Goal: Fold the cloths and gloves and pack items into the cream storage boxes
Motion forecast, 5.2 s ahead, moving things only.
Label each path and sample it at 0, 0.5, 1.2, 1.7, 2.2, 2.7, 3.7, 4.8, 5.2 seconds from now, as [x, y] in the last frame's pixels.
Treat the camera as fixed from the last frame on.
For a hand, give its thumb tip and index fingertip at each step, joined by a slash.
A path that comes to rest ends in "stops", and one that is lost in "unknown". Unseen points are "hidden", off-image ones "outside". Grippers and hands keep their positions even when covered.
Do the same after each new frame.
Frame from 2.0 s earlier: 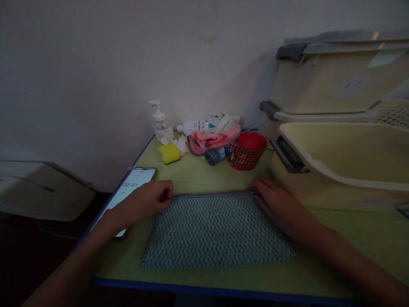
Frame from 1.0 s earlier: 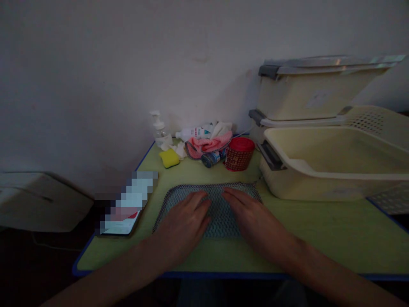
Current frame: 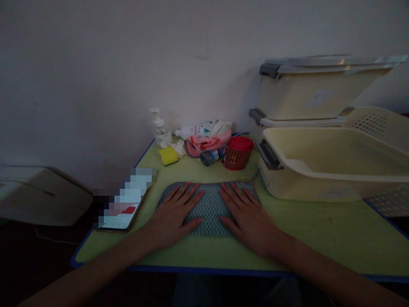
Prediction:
blue-gray woven cloth: [211, 208] [210, 209] [206, 211] [212, 209] [215, 202] [214, 202] [225, 200] [227, 200] [228, 198]
left hand: [201, 218]/[205, 192] [191, 221]/[199, 195] unknown
right hand: [221, 216]/[219, 191] [224, 220]/[222, 192] [208, 224]/[210, 194] [233, 231]/[228, 198] [254, 254]/[246, 220] [257, 258]/[244, 223] [252, 222]/[250, 231] [252, 219]/[249, 230] [264, 206]/[254, 214]

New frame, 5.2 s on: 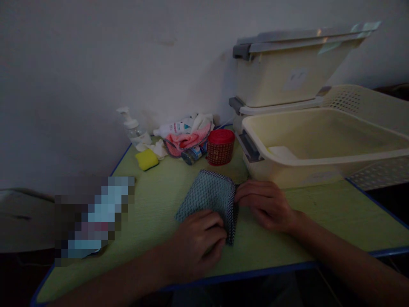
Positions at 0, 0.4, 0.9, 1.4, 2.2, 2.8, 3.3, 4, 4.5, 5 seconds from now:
blue-gray woven cloth: [210, 198] [212, 198] [211, 194] [212, 206] [213, 208] [202, 223] stops
left hand: [223, 238]/[226, 246] [221, 235]/[225, 243] [216, 223]/[223, 223] [210, 217]/[209, 182] [209, 217]/[200, 187] [207, 188]/[211, 182] [206, 189]/[211, 185] [201, 192]/[208, 194] [201, 193]/[211, 191] [202, 196]/[199, 197]
right hand: [246, 202]/[237, 212] [255, 190]/[245, 200] [234, 207]/[227, 211] [234, 208]/[228, 211] [229, 205]/[221, 207] [227, 189]/[221, 182] [220, 186]/[218, 167] [219, 185]/[220, 182] [219, 184]/[220, 183] [219, 188]/[213, 193]

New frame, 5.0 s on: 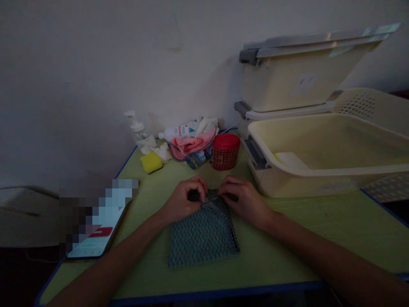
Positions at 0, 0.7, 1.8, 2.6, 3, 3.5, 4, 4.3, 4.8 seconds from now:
blue-gray woven cloth: [203, 232] [203, 232] [216, 221] [182, 206] [208, 222] [204, 232] [198, 225] [201, 227] [203, 223]
left hand: [205, 203]/[202, 204] [207, 198]/[207, 192] [226, 229]/[220, 197] [229, 240]/[228, 197] [223, 240]/[214, 195] [201, 242]/[204, 198] [198, 241]/[205, 199] [198, 242]/[204, 199] [190, 257]/[208, 212]
right hand: [223, 195]/[217, 199] [223, 200]/[218, 210] [227, 199]/[217, 200] [198, 245]/[193, 198] [201, 239]/[196, 196] [221, 271]/[194, 216] [236, 252]/[205, 239] [228, 230]/[202, 224] [231, 215]/[204, 210]

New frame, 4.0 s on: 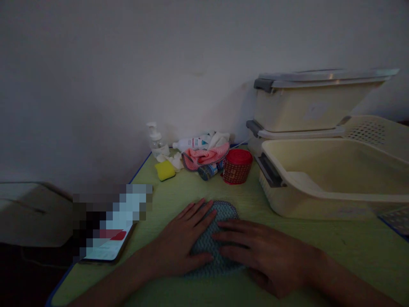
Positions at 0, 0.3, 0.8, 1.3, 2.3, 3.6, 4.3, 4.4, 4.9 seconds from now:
blue-gray woven cloth: [210, 239] [213, 241] [216, 237] [222, 226] [218, 222] [219, 222] stops
left hand: [209, 257]/[218, 212] [210, 257]/[217, 212] [202, 272]/[221, 226] [204, 222]/[211, 218] [215, 270]/[227, 252] [205, 241]/[211, 238] [206, 214]/[202, 221] [206, 212]/[205, 217] [207, 208]/[205, 207]
right hand: [250, 272]/[218, 254] [241, 248]/[215, 238] [244, 231]/[218, 224] [246, 213]/[231, 207] [251, 260]/[237, 254] [249, 237]/[243, 238] [237, 214]/[235, 218] stops

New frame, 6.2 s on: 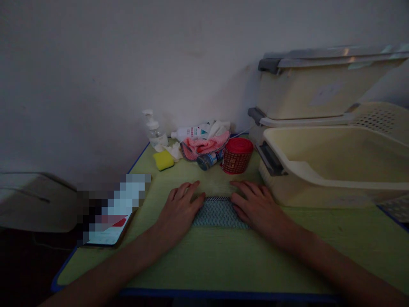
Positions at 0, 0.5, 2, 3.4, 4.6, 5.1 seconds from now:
blue-gray woven cloth: [218, 211] [218, 212] [223, 211] [399, 139] [347, 181] [341, 187]
left hand: [197, 201]/[204, 195] [209, 213]/[208, 188] [207, 221]/[216, 199] outside/[367, 166] [337, 189]/[340, 190] [335, 191]/[338, 192]
right hand: [235, 204]/[232, 202] [229, 219]/[222, 200] [243, 215]/[223, 204] outside/[408, 108] [375, 176]/[331, 173] [352, 182]/[318, 167]

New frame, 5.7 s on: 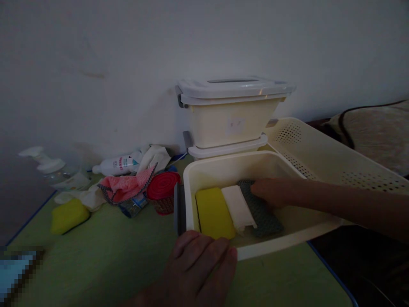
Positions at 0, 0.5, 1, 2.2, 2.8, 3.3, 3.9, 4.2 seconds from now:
blue-gray woven cloth: [260, 211] [261, 213] [247, 199] stops
pink cloth: [126, 187] [126, 187] [126, 187] [126, 187] [126, 187] [126, 187] [131, 187] [120, 196]
left hand: [222, 262]/[233, 255] [222, 260]/[234, 256] [221, 258]/[233, 254] [220, 258]/[235, 251] [225, 264]/[237, 243] [204, 291]/[213, 245] [127, 212]/[132, 204] [117, 213]/[116, 221]
right hand: [274, 208]/[262, 205] [271, 211]/[262, 207] [249, 221]/[248, 209] [252, 218]/[234, 202] [253, 213]/[251, 216] [226, 182]/[225, 176] [132, 267]/[131, 277] [143, 263]/[137, 274]

